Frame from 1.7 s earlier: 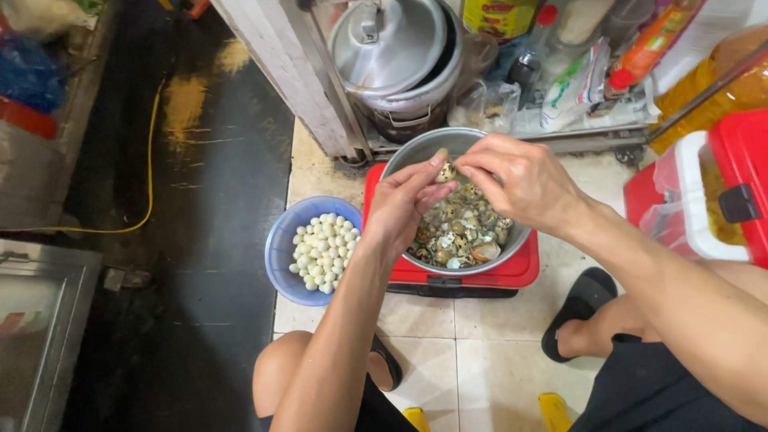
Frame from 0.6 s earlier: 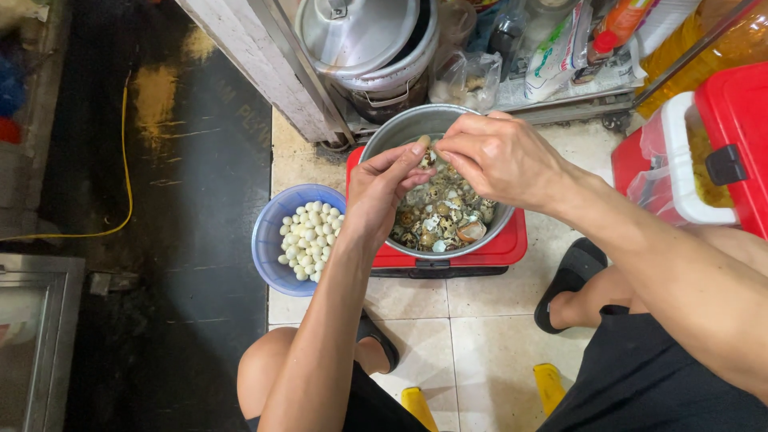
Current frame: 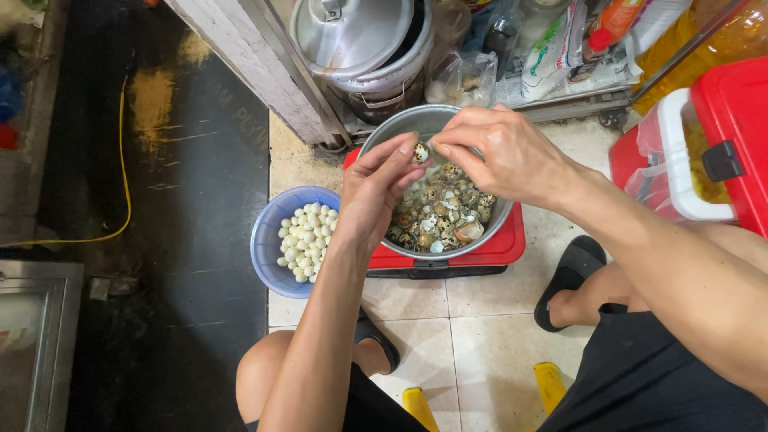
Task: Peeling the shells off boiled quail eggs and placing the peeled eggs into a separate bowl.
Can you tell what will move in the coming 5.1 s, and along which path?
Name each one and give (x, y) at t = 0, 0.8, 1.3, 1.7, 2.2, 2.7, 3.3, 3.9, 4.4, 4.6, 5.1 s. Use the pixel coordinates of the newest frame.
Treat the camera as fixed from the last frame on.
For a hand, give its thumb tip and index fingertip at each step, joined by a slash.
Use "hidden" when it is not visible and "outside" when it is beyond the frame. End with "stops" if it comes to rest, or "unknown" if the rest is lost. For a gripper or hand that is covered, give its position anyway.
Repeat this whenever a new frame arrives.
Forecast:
left hand: (403, 149)/(413, 136) (412, 161)/(418, 132) (407, 151)/(415, 140) (406, 153)/(415, 140) (404, 153)/(412, 137) (394, 152)/(413, 135) (424, 163)/(415, 140) (430, 167)/(421, 150) (426, 165)/(420, 142) (427, 163)/(415, 135) (429, 163)/(421, 142)

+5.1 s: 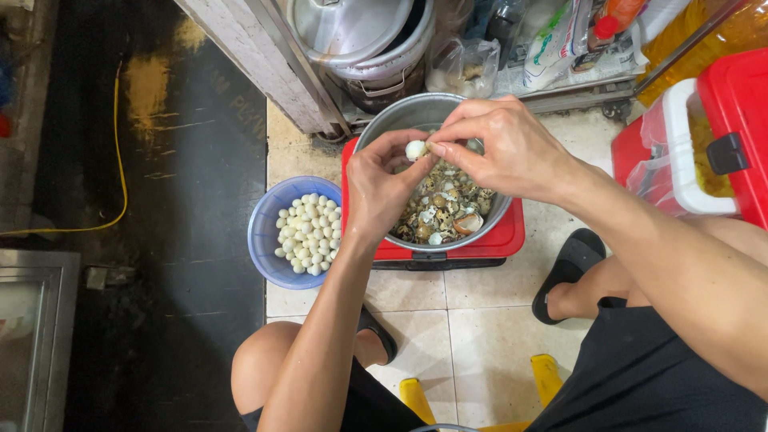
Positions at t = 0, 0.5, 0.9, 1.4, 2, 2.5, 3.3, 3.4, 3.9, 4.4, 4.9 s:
quail egg: (416, 150) (419, 152) (420, 152) (417, 152) (414, 148) (411, 147) (385, 148) (391, 159) (409, 147) (407, 145) (355, 156)
left hand: (432, 155)/(423, 133) (433, 160)/(428, 137) (432, 160)/(430, 134) (437, 163)/(423, 131) (430, 154)/(419, 136) (430, 159)/(415, 123) (374, 133)/(387, 116) (384, 134)/(399, 134) (424, 154)/(414, 133) (423, 156)/(416, 131) (370, 148)/(366, 140)
right hand: (438, 151)/(432, 142) (442, 154)/(438, 147) (444, 158)/(438, 150) (442, 144)/(439, 137) (434, 155)/(430, 144) (446, 139)/(444, 133) (462, 120)/(466, 114) (451, 137)/(458, 130) (432, 156)/(426, 142) (440, 142)/(439, 135) (458, 144)/(474, 133)

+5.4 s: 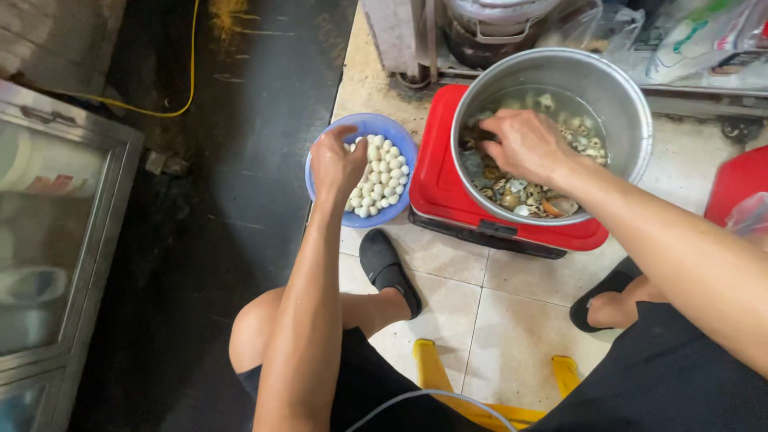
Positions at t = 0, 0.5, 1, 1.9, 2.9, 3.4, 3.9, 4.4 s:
quail egg: hidden hidden (509, 129) (529, 98) (528, 98) (531, 105) (526, 97) (534, 96)
left hand: (363, 142)/(353, 131) (498, 113)/(494, 102) (494, 90)/(492, 79) (518, 76)/(535, 92) (522, 79)/(527, 96) (517, 93)/(533, 83) (509, 90)/(515, 82) (516, 97)/(522, 83)
right hand: (492, 145)/(484, 127) (487, 168)/(470, 146) (496, 146)/(494, 126) (553, 86)/(550, 82) (560, 100)/(553, 89) (575, 87)/(570, 77) (555, 110)/(547, 92) (570, 94)/(565, 85)

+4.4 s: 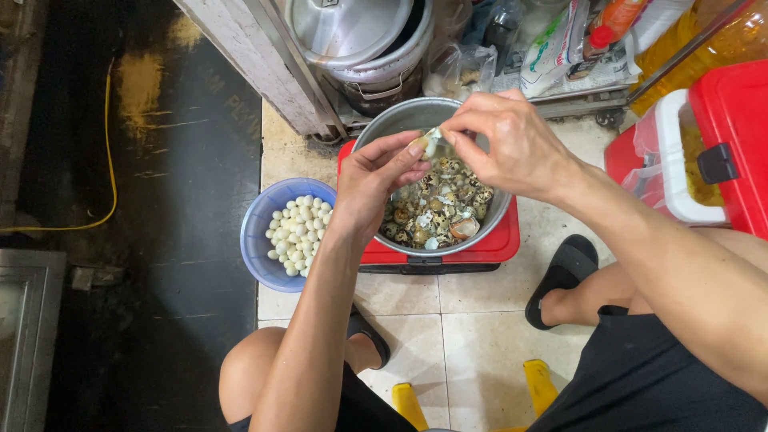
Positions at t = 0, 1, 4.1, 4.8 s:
left hand: (414, 150)/(419, 136) (403, 146)/(412, 137) (349, 168)/(347, 167) (306, 186)/(297, 183)
right hand: (454, 141)/(448, 134) (442, 155)/(433, 144) (426, 107)/(425, 102) (425, 187)/(417, 180)

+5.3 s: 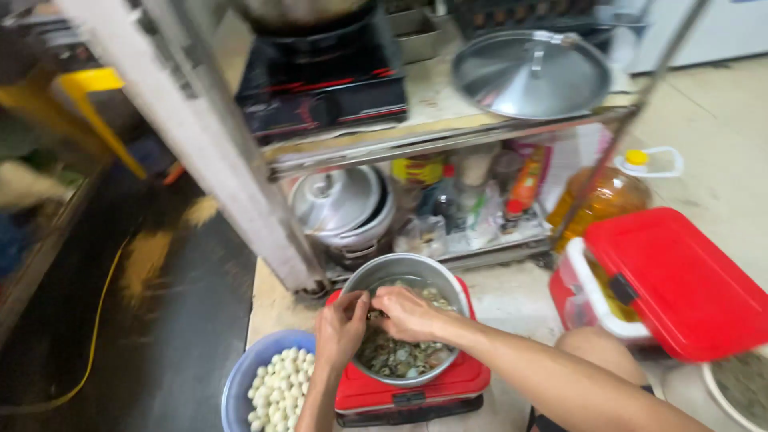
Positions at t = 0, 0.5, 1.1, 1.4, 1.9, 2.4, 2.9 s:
quail egg: (373, 314) (397, 299) (421, 284) (428, 277) (437, 274) (406, 308) (422, 329)
left hand: (365, 297)/(361, 293) (364, 303)/(379, 294) (406, 269)/(421, 283) (419, 264)/(433, 272) (428, 262)/(444, 265) (397, 287)/(409, 306) (416, 306)/(418, 337)
right hand: (375, 324)/(379, 313) (379, 314)/(374, 299) (430, 286)/(428, 274) (437, 270)/(433, 267) (454, 275)/(451, 267) (428, 312)/(421, 301) (446, 332)/(436, 323)

